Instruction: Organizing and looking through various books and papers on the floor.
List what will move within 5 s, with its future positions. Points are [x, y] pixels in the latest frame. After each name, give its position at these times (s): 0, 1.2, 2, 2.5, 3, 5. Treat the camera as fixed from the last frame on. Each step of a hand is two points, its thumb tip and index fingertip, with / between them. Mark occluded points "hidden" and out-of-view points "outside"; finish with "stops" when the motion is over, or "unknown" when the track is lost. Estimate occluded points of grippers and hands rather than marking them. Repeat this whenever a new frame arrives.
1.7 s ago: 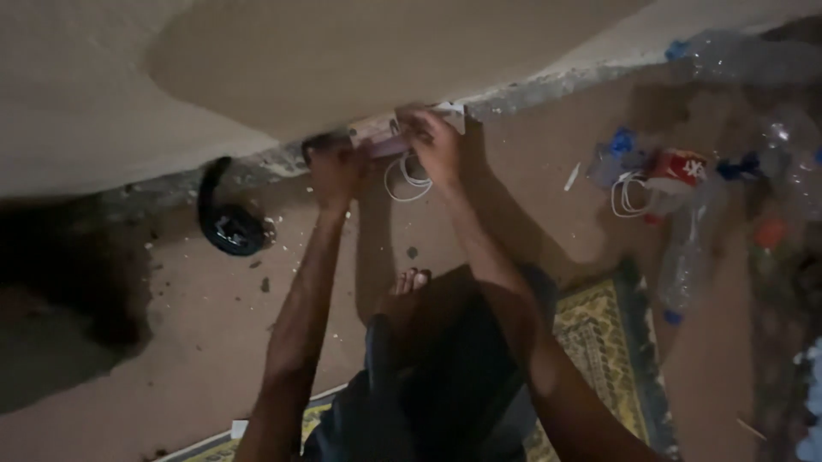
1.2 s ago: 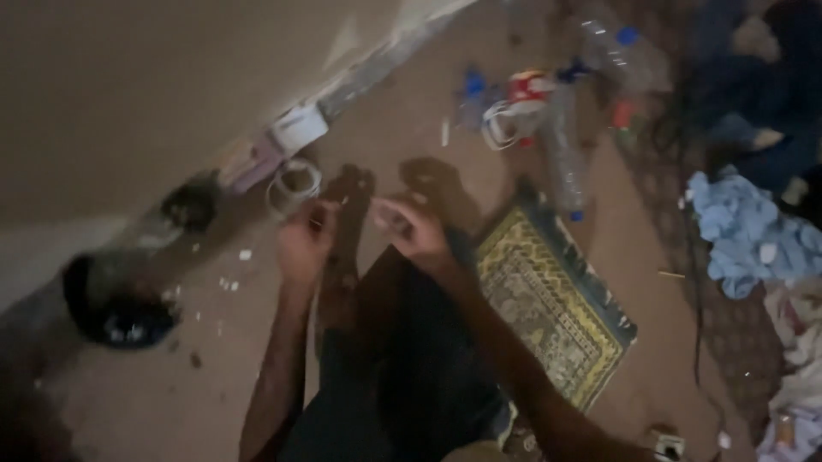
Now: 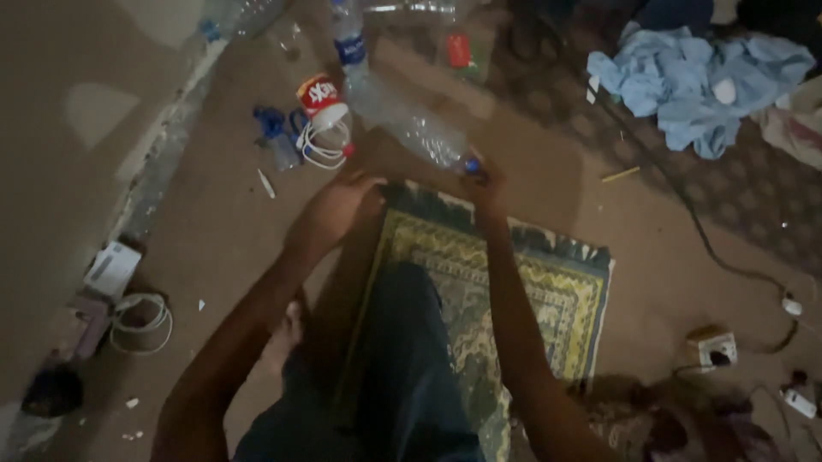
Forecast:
large clear bottle with blue cap: [411, 126] [178, 122] [150, 140] [120, 135] stops
clear bottle with red label: [319, 96] [307, 86] [225, 162] [214, 160] [226, 169] [226, 169]
large bluish bottle with light blue cap: [244, 14] hidden hidden hidden hidden [141, 77]
left hand: [364, 198]/[380, 177] [184, 167]/[136, 130] [189, 179]/[154, 156] [212, 187]/[164, 146] [201, 192]/[149, 161] [159, 128]/[104, 80]
right hand: [458, 173]/[469, 150] [277, 115]/[298, 63] [205, 165]/[247, 140] [243, 57]/[258, 29] unknown

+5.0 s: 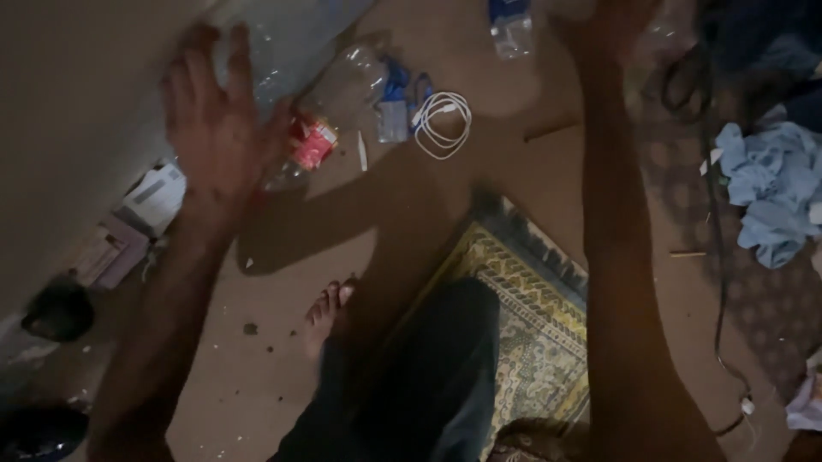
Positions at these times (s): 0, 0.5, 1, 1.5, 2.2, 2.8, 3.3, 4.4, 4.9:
large bluish bottle with light blue cap: [276, 38] [266, 67] [206, 93] stops
large clear unlabelled bottle: hidden [346, 108] [347, 88] [343, 101] [333, 106] [331, 106] [332, 107] [329, 116] [329, 116]
small Aquafina bottle: [510, 18] [510, 18] [510, 18] [477, 89] [439, 170] [373, 167] [352, 194] [357, 199] [357, 199]
blue lanyard with card holder: [396, 105] [396, 105] [396, 105] [396, 105] [396, 105] [396, 105] [396, 105] [396, 105] [403, 138]
left hand: [275, 114]/[233, 39] [269, 116]/[214, 43] [323, 204]/[270, 119] [322, 196]/[266, 131] [323, 189]/[261, 123] [314, 183]/[257, 118] [311, 183]/[256, 123] [275, 284]/[231, 236] [344, 303]/[341, 270]

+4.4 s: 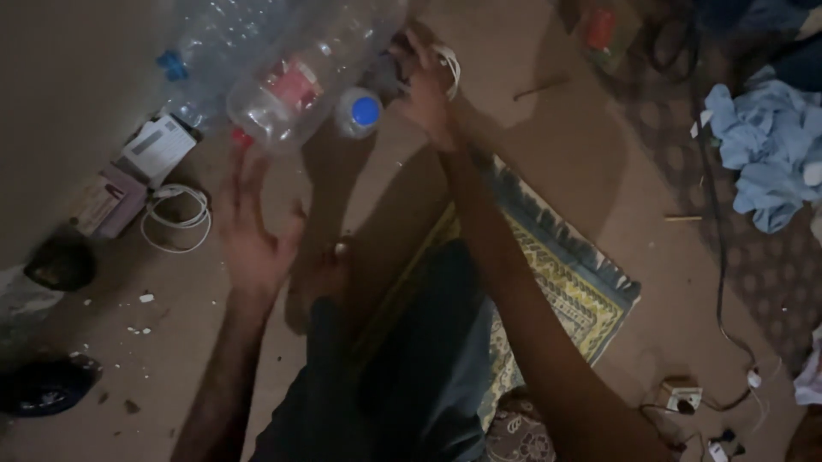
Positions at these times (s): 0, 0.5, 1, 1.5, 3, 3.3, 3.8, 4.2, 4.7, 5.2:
coiled white cable: [446, 71] [446, 71] [461, 103] [414, 218] [129, 216] stops
blue lanyard with card holder: [399, 67] [415, 84] [431, 89] [385, 220] [116, 227] stops
thin brown stick: [541, 87] [541, 87] [541, 87] [541, 87] [544, 113] hidden hidden hidden hidden hidden
clear plastic packet with red item: [601, 30] [601, 30] [601, 30] [601, 30] [601, 30] [601, 30] [601, 30] [586, 52] [435, 207] [210, 198]
left hand: [295, 201]/[256, 152] [359, 229]/[356, 199] [447, 129]/[427, 90] [403, 222]/[398, 186] [420, 223]/[424, 209] [409, 218]/[413, 201] [374, 246]/[371, 244] [383, 210]/[377, 208] [384, 242]/[379, 224] [189, 231]/[155, 219]
right hand: [392, 99]/[390, 50] [409, 112]/[409, 83] [443, 117]/[485, 85] [421, 207]/[426, 193] [517, 132]/[520, 128] [396, 260]/[397, 241] [560, 72]/[549, 61] [595, 62]/[583, 49] [458, 238]/[460, 218] [226, 231]/[222, 205]

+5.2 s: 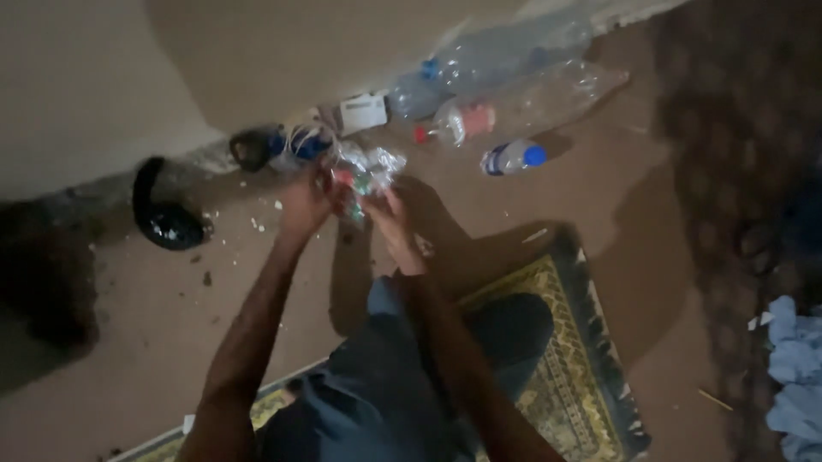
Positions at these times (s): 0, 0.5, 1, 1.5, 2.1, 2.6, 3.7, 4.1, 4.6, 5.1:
clear plastic packet with red item: [360, 176] [304, 171] [304, 171] [304, 171] [304, 171] hidden hidden hidden hidden hidden
left hand: [345, 188]/[328, 169] [430, 252]/[438, 228] [488, 317]/[490, 305] [496, 320]/[501, 303] unknown
right hand: [364, 202]/[367, 185] [434, 269]/[449, 242] [488, 365]/[513, 360] [506, 311]/[504, 311] unknown

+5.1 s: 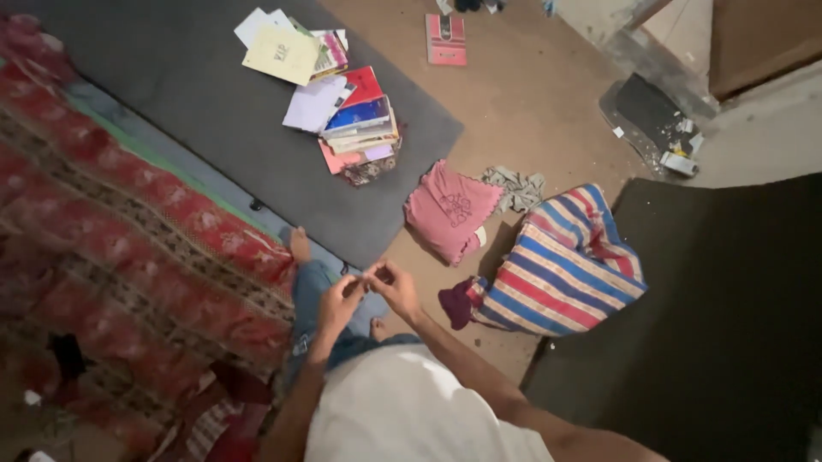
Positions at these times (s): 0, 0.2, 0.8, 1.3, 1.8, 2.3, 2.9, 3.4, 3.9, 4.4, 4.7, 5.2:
red and blue spiral notebook: [357, 115] [357, 115] [357, 115] [357, 115] [357, 115] [357, 115] [367, 115] [388, 95] outside outside outside outside
left hand: [362, 282]/[359, 282] [328, 224]/[327, 223] [317, 59]/[310, 61] outside [326, 23]/[330, 22] [347, 96]/[351, 92] [342, 105]/[342, 103] [332, 61]/[334, 61] outside outside outside outside
right hand: [367, 274]/[369, 273] [344, 223]/[346, 224] [328, 62]/[325, 70] outside [357, 11]/[354, 11] [358, 116]/[357, 120] [356, 108]/[356, 121] [377, 79]/[385, 88] outside outside outside outside

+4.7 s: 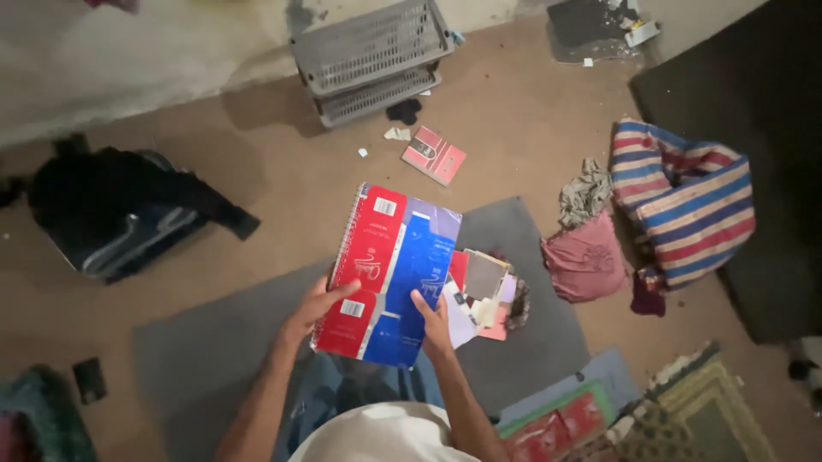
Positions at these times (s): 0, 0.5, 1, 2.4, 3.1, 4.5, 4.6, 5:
red and blue spiral notebook: [388, 276] [337, 187] [338, 60] [336, 1] [335, 14] [335, 35] stops
left hand: [358, 288]/[357, 266] [296, 187]/[289, 155] [307, 48]/[305, 17] [289, 6]/[288, 13] [285, 25]/[292, 38] [360, 65]/[371, 64] [367, 82]/[379, 83] [399, 163]/[407, 168]
right hand: [415, 293]/[416, 281] [352, 211]/[357, 203] [346, 77]/[354, 73] [340, 1]/[346, 7] [337, 16]/[341, 21] [376, 94]/[379, 98] [387, 111]/[390, 116] [409, 195]/[411, 198]

